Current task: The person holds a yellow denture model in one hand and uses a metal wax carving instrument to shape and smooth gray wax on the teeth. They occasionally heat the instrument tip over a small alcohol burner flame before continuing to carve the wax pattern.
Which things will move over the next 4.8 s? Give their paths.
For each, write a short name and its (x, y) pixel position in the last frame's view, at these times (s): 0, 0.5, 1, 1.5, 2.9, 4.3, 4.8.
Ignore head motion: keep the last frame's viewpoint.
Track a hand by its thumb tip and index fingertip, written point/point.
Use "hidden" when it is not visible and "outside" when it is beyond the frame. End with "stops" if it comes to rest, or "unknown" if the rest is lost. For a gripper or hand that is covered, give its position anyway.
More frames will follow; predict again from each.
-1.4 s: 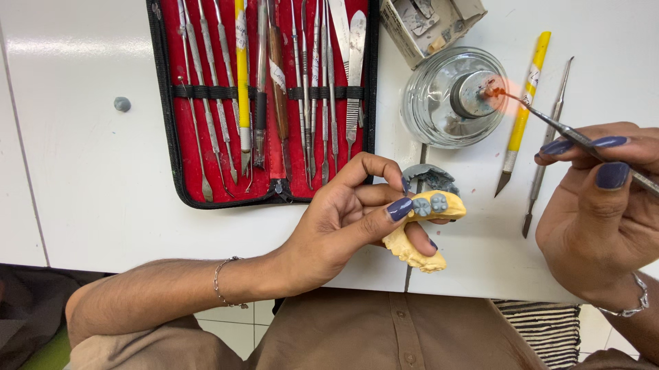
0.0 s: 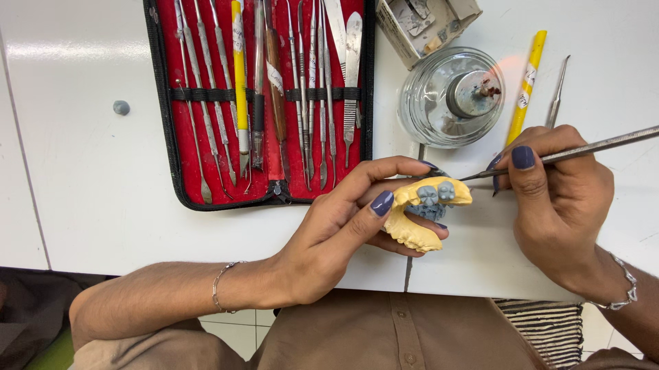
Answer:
yellow denture model with gray wax teeth: (410, 200) (401, 200) (410, 205) (412, 206) (410, 206) (398, 193) (404, 201)
metal wax carving instrument: (577, 152) (576, 221) (570, 235) (567, 243) (600, 185) (570, 165) (570, 224)
left hand: (383, 200)/(422, 165) (373, 191)/(403, 163) (387, 204)/(399, 162) (387, 209)/(406, 169) (386, 207)/(406, 171) (373, 185)/(392, 161) (382, 197)/(399, 168)
right hand: (517, 158)/(514, 163) (586, 232)/(583, 199) (580, 235)/(565, 211) (552, 243)/(559, 214) (623, 221)/(593, 189) (523, 164)/(516, 171) (613, 240)/(573, 209)

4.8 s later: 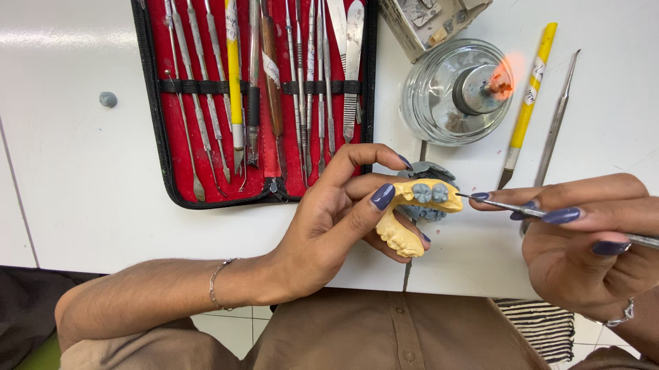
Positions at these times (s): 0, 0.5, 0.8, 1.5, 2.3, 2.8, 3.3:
metal wax carving instrument: (571, 222) (566, 223) (566, 223) (565, 225) (567, 227) (581, 230) (588, 175)
right hand: (615, 238)/(574, 207) (600, 232)/(567, 207) (595, 233)/(567, 208) (597, 232)/(567, 209) (597, 235)/(569, 211) (623, 244)/(584, 212) (580, 201)/(592, 158)

